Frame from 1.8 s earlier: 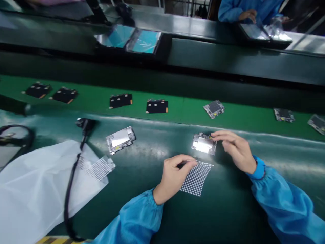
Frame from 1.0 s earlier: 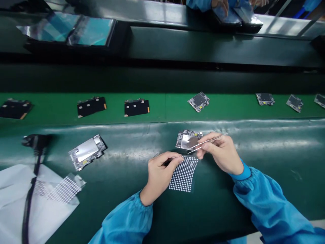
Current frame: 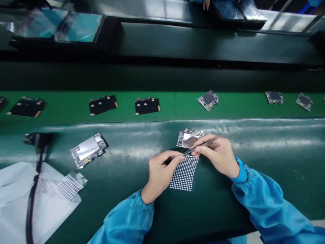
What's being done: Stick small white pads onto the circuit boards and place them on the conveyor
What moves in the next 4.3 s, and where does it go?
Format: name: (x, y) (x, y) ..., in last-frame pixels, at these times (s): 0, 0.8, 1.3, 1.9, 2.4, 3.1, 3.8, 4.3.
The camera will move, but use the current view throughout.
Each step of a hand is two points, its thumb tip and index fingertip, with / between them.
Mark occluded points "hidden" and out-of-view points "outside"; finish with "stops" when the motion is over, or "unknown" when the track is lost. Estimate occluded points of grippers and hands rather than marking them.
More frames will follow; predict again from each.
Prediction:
metal tweezers: (202, 145) (218, 129) (219, 137) (220, 129) (204, 121) (201, 127) (198, 134) (213, 133)
circuit board with silver shield: (190, 140) (190, 140) (190, 140) (190, 140) (190, 140) (190, 140) (187, 140) (209, 119)
right hand: (194, 147)/(194, 147) (213, 127)/(213, 129) (209, 137)/(212, 138) (210, 129)/(213, 130) (192, 124)/(195, 126) (189, 128)/(190, 130) (199, 137)/(191, 138) (220, 131)/(210, 126)

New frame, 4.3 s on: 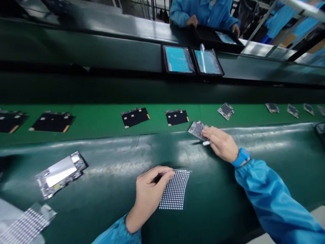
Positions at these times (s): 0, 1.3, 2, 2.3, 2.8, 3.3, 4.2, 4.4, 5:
metal tweezers: (203, 143) (192, 159) (192, 160) (193, 159) (194, 130) (198, 145) (197, 151) (197, 151) (189, 171)
circuit board with silver shield: (199, 130) (243, 114) stops
circuit board with silver shield: (177, 117) (177, 117) (177, 117) (177, 117) (177, 117) (177, 117) (177, 117) (177, 117) (174, 148)
right hand: (210, 141)/(200, 136) (185, 165)/(183, 162) (181, 167)/(180, 168) (181, 165)/(181, 170) (184, 134)/(186, 134) (189, 149)/(190, 148) (188, 154)/(188, 154) (187, 154)/(188, 154) (194, 168)/(181, 165)

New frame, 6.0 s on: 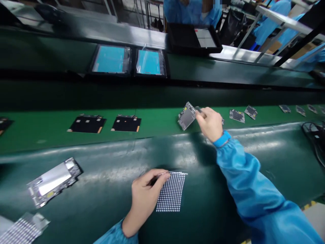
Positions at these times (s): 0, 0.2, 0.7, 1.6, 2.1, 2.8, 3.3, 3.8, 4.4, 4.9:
metal tweezers: (199, 110) (196, 131) (188, 157) (185, 160) (197, 143) (200, 133) (187, 131) (180, 135) (180, 141) (180, 140)
circuit board with silver shield: (230, 121) (244, 118) stops
circuit board with silver shield: (187, 116) (176, 142) (171, 147) stops
right hand: (193, 115)/(194, 121) (190, 134)/(191, 142) (178, 167)/(175, 163) (169, 171)/(170, 171) (185, 146)/(190, 146) (188, 135)/(194, 135) (174, 137)/(179, 136) (168, 142)/(173, 141) (168, 146)/(170, 146) (169, 145)/(170, 147)

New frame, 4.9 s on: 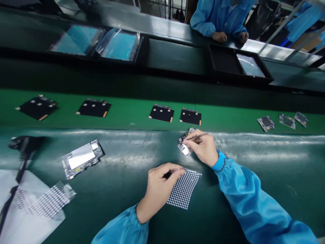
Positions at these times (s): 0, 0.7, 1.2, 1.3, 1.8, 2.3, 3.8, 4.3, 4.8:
metal tweezers: (196, 137) (196, 137) (195, 137) (201, 136) (212, 124) (220, 115) (203, 157) (218, 140) (228, 148)
circuit board with silver shield: (186, 143) (186, 143) (186, 143) (186, 143) (239, 118) (260, 117) stops
circuit board with silver shield: (190, 117) (190, 117) (190, 117) (190, 117) (190, 117) (216, 121) (202, 145) stops
right hand: (184, 141)/(184, 143) (184, 140)/(185, 143) (184, 140)/(186, 142) (187, 141)/(188, 143) (234, 130)/(226, 125) (215, 117)/(210, 116) (189, 163)/(190, 164) (207, 141)/(211, 141) (216, 148)/(219, 150)

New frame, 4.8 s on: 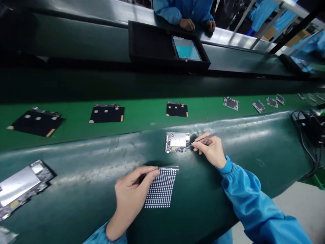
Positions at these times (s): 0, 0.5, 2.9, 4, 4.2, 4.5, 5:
metal tweezers: (203, 140) (201, 141) (169, 158) (186, 167) (184, 171) (183, 170) (195, 151)
left hand: (156, 169)/(156, 170) (155, 169)/(156, 170) (157, 168)/(156, 168) (161, 174)/(160, 163) (165, 176)/(165, 169) (164, 172)/(164, 173) (161, 171)/(162, 173)
right hand: (192, 142)/(196, 143) (191, 144)/(193, 145) (157, 170)/(157, 159) (175, 170)/(175, 168) (174, 173)/(172, 172) (172, 173)/(170, 173) (189, 154)/(184, 157)

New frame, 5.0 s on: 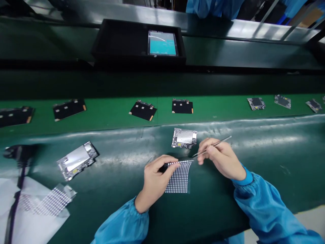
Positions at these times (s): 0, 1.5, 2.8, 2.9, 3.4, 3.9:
metal tweezers: (212, 146) (209, 128) (207, 140) (207, 140) (188, 146) (239, 111)
circuit board with silver shield: (184, 138) (184, 138) (184, 138) (184, 138) (183, 138) (237, 107)
right hand: (206, 148)/(200, 151) (197, 132)/(200, 132) (198, 144)/(199, 143) (197, 144)/(198, 144) (186, 148)/(184, 129) (240, 114)/(237, 104)

